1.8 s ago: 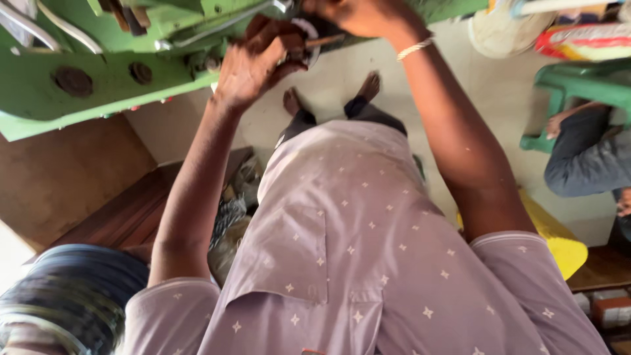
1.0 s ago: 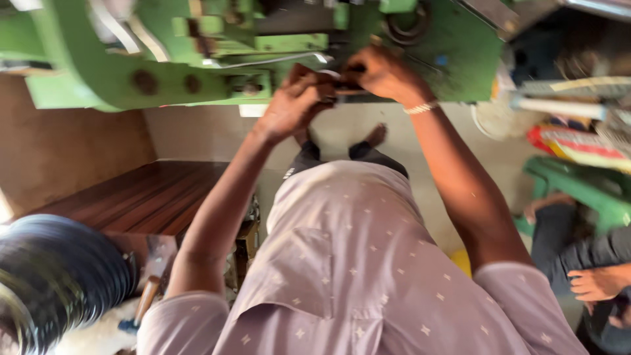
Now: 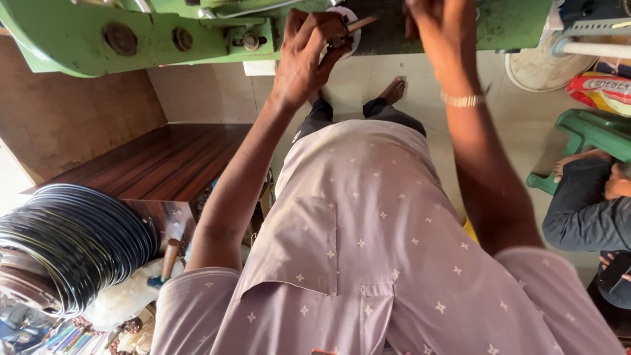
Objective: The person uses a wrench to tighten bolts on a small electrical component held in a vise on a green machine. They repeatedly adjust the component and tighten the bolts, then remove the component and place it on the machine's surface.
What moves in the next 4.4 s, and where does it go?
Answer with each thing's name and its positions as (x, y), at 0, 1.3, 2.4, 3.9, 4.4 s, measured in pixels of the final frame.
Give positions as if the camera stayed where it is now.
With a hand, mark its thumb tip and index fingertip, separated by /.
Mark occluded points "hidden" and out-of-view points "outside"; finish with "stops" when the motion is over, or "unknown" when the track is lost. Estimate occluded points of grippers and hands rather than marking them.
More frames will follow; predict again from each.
left hand: (347, 47)/(341, 31) (344, 50)/(345, 30) (345, 45)/(340, 22) (346, 51)/(350, 17) (341, 47)/(345, 14)

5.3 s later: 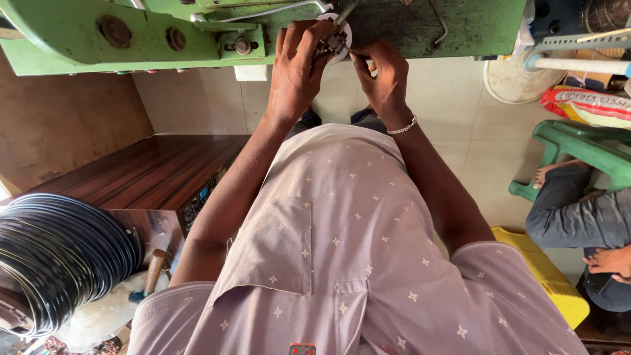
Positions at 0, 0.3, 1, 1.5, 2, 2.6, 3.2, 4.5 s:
metal Allen key: (439, 19) (439, 19) (439, 19) (439, 19) (430, 10) (445, 45) (360, 62) (356, 59)
right hand: (352, 54)/(357, 53) (349, 54)/(355, 54) (345, 53)/(353, 52) (442, 16)/(445, 16) (436, 31)/(455, 18) (448, 68)/(454, 56) (374, 70)/(378, 63) (371, 71)/(375, 61)

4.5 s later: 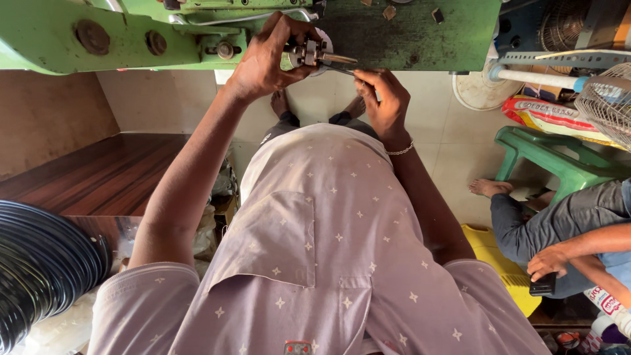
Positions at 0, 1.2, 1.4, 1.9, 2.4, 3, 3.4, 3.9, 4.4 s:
metal Allen key: (342, 70) (364, 38) (362, 40) (361, 36) (355, 43) (347, 46) (344, 55) (349, 60) (345, 63)
left hand: (308, 69)/(307, 33) (317, 69)/(317, 34) (317, 74)/(323, 30) (315, 79)/(336, 33) (315, 78)/(335, 37) (316, 80)/(324, 28) (315, 79)/(316, 32) (311, 80)/(321, 41) (313, 78)/(320, 44)
right hand: (355, 80)/(359, 71) (375, 54)/(380, 49) (372, 55)/(377, 51) (372, 53)/(376, 49) (365, 52)/(367, 41) (365, 55)/(363, 50) (367, 56)/(364, 65) (372, 66)/(367, 64) (369, 64)/(368, 66)

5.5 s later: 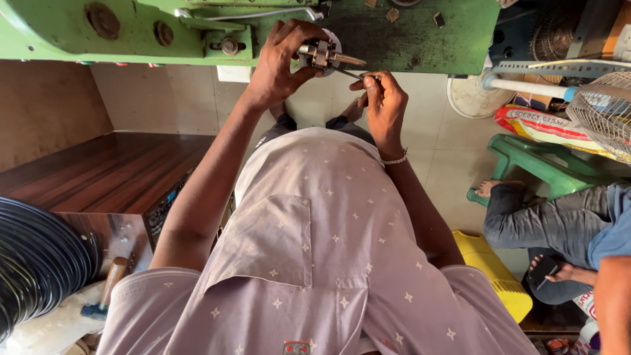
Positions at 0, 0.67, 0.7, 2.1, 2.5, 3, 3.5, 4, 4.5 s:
metal Allen key: (351, 74) (350, 70) (351, 71) (351, 65) (351, 63) (351, 64) (351, 63) (361, 57) (373, 30)
left hand: (320, 74)/(323, 40) (319, 73)/(324, 37) (319, 75)/(324, 38) (318, 78)/(347, 28) (317, 84)/(342, 43) (318, 85)/(343, 43) (315, 84)/(339, 44) (317, 80)/(338, 47) (313, 79)/(328, 27)
right hand: (368, 76)/(362, 81) (367, 74)/(362, 75) (368, 71)/(362, 76) (371, 63)/(365, 69) (368, 63)/(368, 64) (363, 66)/(365, 62) (363, 63)/(367, 66) (373, 43)/(371, 69) (386, 21)/(384, 48)

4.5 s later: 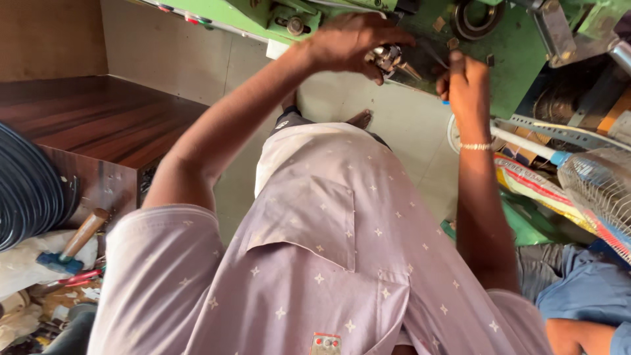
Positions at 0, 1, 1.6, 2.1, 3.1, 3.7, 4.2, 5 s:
metal winding former with round base and triangular wings: (388, 59) (383, 62) outside outside outside (509, 100) (394, 125) (390, 73)
metal Allen key: (437, 56) hidden hidden hidden hidden (447, 72) stops
left hand: (377, 83)/(411, 41) (396, 55)/(386, 37) (262, 81)/(280, 60) outside outside (166, 26)/(184, 38) (380, 109)/(434, 106) (412, 92)/(414, 35)
right hand: (455, 52)/(442, 76) (428, 96)/(456, 43) outside outside outside (494, 68)/(474, 18) (452, 70)/(381, 78) (479, 108)/(465, 103)

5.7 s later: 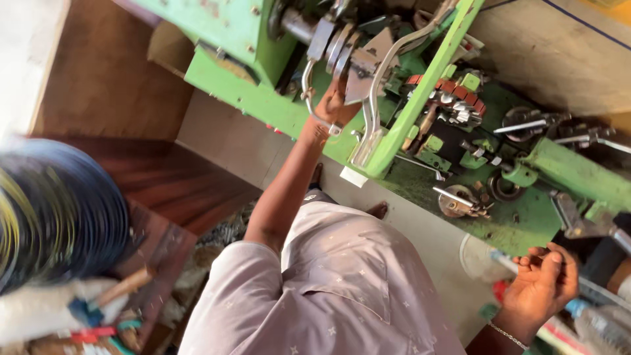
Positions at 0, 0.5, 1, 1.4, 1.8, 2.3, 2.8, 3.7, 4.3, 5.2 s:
metal winding former with round base and triangular wings: (459, 202) (459, 202) (459, 202) (459, 202) (459, 202) (459, 202) (473, 201) (462, 197) (459, 194) outside
metal winding former with round base and triangular wings: (365, 64) (404, 21) (321, 122) (508, 241) (569, 123) (531, 111) (591, 118) hidden hidden hidden
left hand: (339, 85)/(355, 62) (388, 33)/(397, 26) (312, 128)/(311, 104) (457, 308)/(472, 178) (476, 239)/(479, 218) (452, 234)/(452, 212) (518, 224)/(543, 204) (527, 237)/(550, 222) (522, 237)/(536, 220) (412, 236)/(411, 225)
right hand: (556, 257)/(550, 253) (519, 261)/(509, 255) (448, 227)/(450, 215) (464, 261)/(476, 262) (570, 144)/(571, 127) (533, 108)/(525, 96) (533, 264)/(519, 252) (517, 282)/(509, 274) (506, 285)/(495, 278) outside

